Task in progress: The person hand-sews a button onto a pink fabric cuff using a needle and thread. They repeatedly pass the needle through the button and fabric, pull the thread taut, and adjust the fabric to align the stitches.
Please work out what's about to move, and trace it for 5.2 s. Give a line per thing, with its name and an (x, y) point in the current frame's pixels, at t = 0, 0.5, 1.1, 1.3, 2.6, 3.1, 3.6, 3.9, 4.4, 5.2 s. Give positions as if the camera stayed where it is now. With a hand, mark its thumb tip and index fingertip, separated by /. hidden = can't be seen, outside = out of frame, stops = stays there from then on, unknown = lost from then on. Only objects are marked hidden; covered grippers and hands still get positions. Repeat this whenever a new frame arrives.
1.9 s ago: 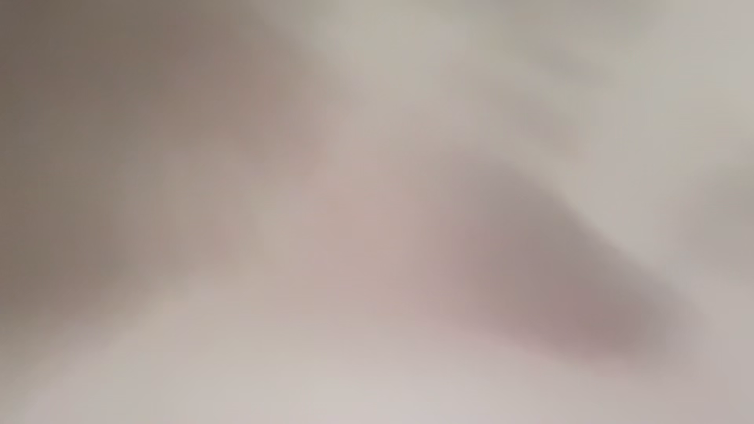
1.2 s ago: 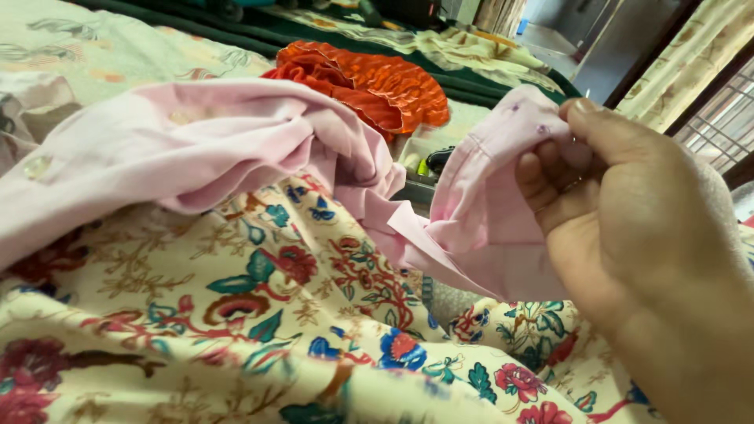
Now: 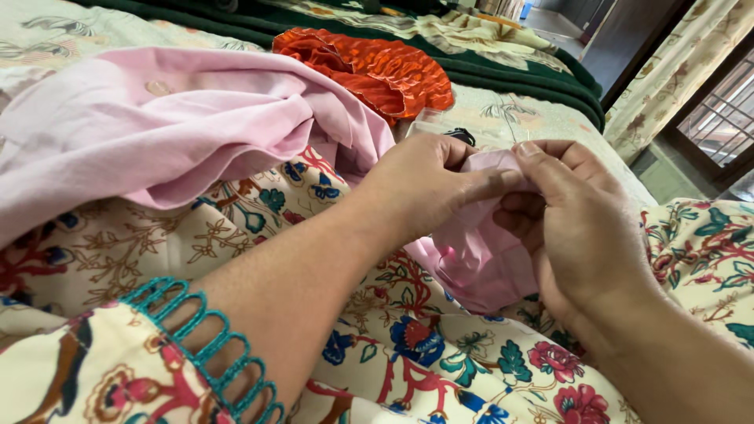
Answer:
pink shirt with cuff: (483, 232) (489, 227) (471, 210) (471, 213) (472, 228) (470, 223) (475, 218) stops
threaded sewing needle: (511, 130) (497, 142) (480, 157) (474, 158) (486, 172) (488, 162) (495, 158) (496, 157) (493, 159) (492, 164)
left hand: (514, 182)/(478, 196) (496, 187)/(473, 195) (445, 133)/(457, 159) (446, 134)/(458, 159) (479, 177)/(479, 168) (466, 169)/(474, 159) (457, 162)/(466, 151) (468, 165)/(476, 160) (471, 166)/(478, 167) (477, 175)/(474, 161)
right hand: (529, 145)/(520, 151) (541, 139)/(532, 145) (498, 164)/(487, 162) (492, 169)/(483, 167) (499, 174)/(504, 180) (509, 160)/(501, 164) (524, 155)/(511, 155) (520, 157)/(509, 155) (513, 159)/(506, 159) (517, 165)/(506, 165)

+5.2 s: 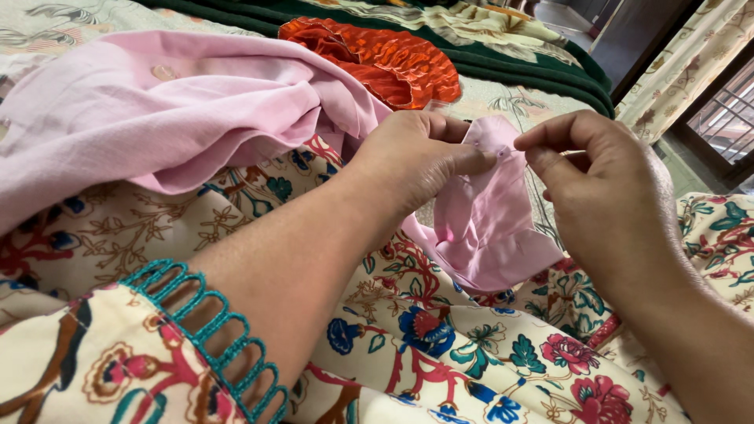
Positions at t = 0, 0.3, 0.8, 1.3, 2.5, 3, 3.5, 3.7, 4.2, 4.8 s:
pink shirt with cuff: (490, 210) (490, 209) (490, 208) (491, 208) (478, 200) (481, 203) (477, 205) (474, 206) (475, 207) (481, 214)
threaded sewing needle: (508, 150) (508, 149) (505, 148) (508, 150) (492, 155) hidden hidden hidden (486, 147) (500, 152)
left hand: (493, 160)/(489, 147) (491, 158)/(487, 149) (491, 158)/(489, 149) (489, 159)/(484, 150) (477, 139)/(476, 130) (475, 147)/(480, 146) (468, 149)/(468, 147) (467, 153)/(465, 151) (471, 153)/(473, 154) (483, 158)/(482, 162)
right hand: (534, 150)/(522, 150) (536, 151)/(523, 152) (533, 149)/(525, 147) (535, 150)/(526, 150) (501, 166)/(497, 167) (517, 144)/(513, 149) (656, 127)/(652, 121) (718, 103)/(714, 107) (505, 158)/(495, 150) (527, 150)/(510, 144)

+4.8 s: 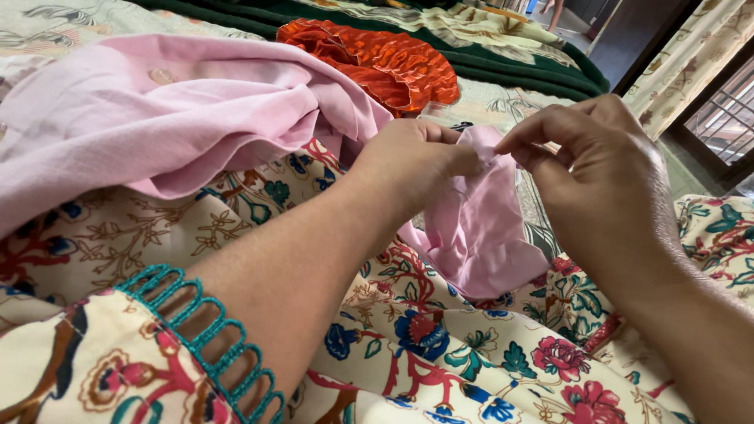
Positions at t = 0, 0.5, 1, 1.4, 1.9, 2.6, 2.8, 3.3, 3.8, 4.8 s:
threaded sewing needle: (497, 157) (495, 164) (497, 170) (538, 141) (505, 153) (484, 168) (484, 168) (483, 169) hidden hidden
left hand: (481, 162)/(479, 166) (484, 166)/(482, 177) (484, 174)/(482, 176) (465, 155)/(469, 162) (466, 158)/(478, 146) (469, 165)/(469, 148) (468, 165)/(467, 147) (468, 166)/(469, 150) (478, 165)/(488, 161) (490, 138)/(487, 117)
right hand: (524, 154)/(507, 148) (516, 163)/(507, 159) (511, 173)/(503, 168) (549, 141)/(545, 143) (516, 158)/(510, 159) (501, 182)/(499, 181) (501, 182)/(500, 180) (502, 185)/(501, 183) (499, 188)/(484, 198) (522, 159)/(505, 158)

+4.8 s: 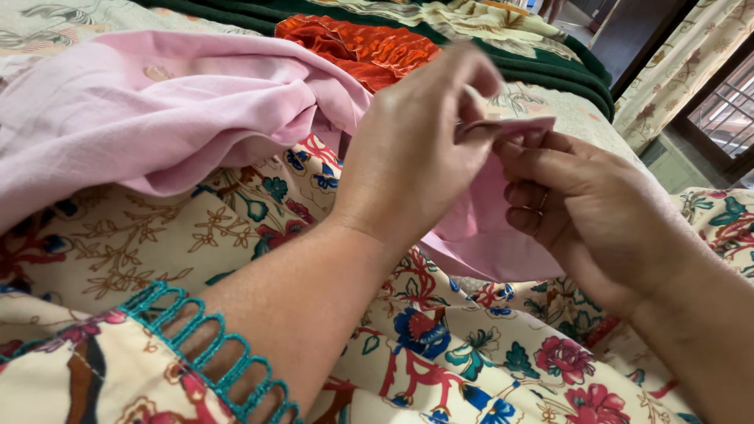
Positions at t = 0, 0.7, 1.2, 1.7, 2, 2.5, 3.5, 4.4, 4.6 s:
small whitish button: hidden hidden (514, 143) (503, 140) (498, 138) (489, 135) (489, 129) stops
left hand: (487, 128)/(484, 106) (486, 137)/(468, 124) (497, 141)/(497, 119) (495, 150)/(470, 136) (485, 153)/(473, 140) (482, 150)/(481, 137) (486, 141)/(482, 132) stops
right hand: (521, 149)/(503, 148) (521, 155)/(506, 159) (529, 154)/(512, 163) (525, 163)/(514, 170) (518, 165)/(511, 170) (513, 166)/(503, 169) (516, 158)/(499, 160) stops

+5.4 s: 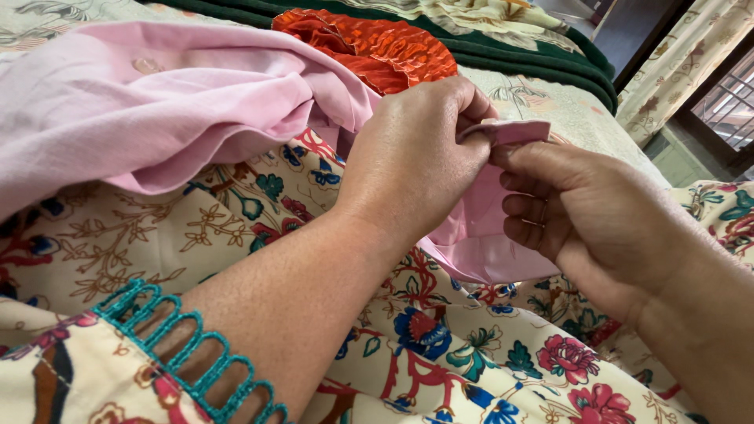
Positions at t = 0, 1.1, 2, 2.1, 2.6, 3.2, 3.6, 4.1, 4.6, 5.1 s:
pink shirt with cuff: (482, 214) (490, 213) (493, 208) (492, 208) (489, 212) (498, 223) (503, 224) (500, 212) (499, 212) (494, 211)
small whitish button: (492, 121) (507, 125) (503, 114) (503, 113) (500, 118) (489, 141) (484, 145) (487, 140) stops
left hand: (490, 131)/(487, 122) (497, 119)/(494, 109) (494, 134)/(491, 116) (494, 132)/(491, 116) (489, 139)/(493, 104) (485, 156)/(485, 134) (488, 161)/(481, 140) (483, 119)/(491, 141) (481, 142)/(491, 138) (487, 124)/(491, 140)
right hand: (517, 154)/(498, 157) (532, 143)/(517, 153) (527, 138)/(513, 136) (526, 138)/(515, 137) (522, 146)/(510, 140) (513, 170)/(498, 166) (510, 172)/(497, 165) (522, 164)/(503, 161) (515, 164)/(499, 160) (513, 166)/(497, 164)

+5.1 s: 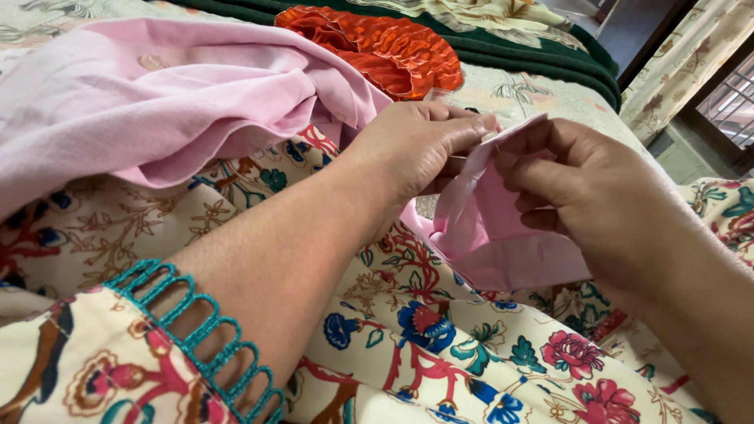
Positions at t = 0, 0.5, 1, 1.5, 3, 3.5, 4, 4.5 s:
left hand: (490, 123)/(493, 139) (490, 127)/(488, 145) (486, 129)/(478, 148) (482, 127)/(484, 143) (486, 136)/(503, 136) (517, 151)/(518, 145) (489, 156)/(498, 131) (485, 157)/(493, 127)
right hand: (515, 165)/(499, 162) (511, 170)/(495, 164) (507, 173)/(495, 167) (503, 165)/(490, 168) (512, 164)/(498, 161) (523, 153)/(514, 157) (516, 158)/(502, 154) (515, 157)/(502, 157)

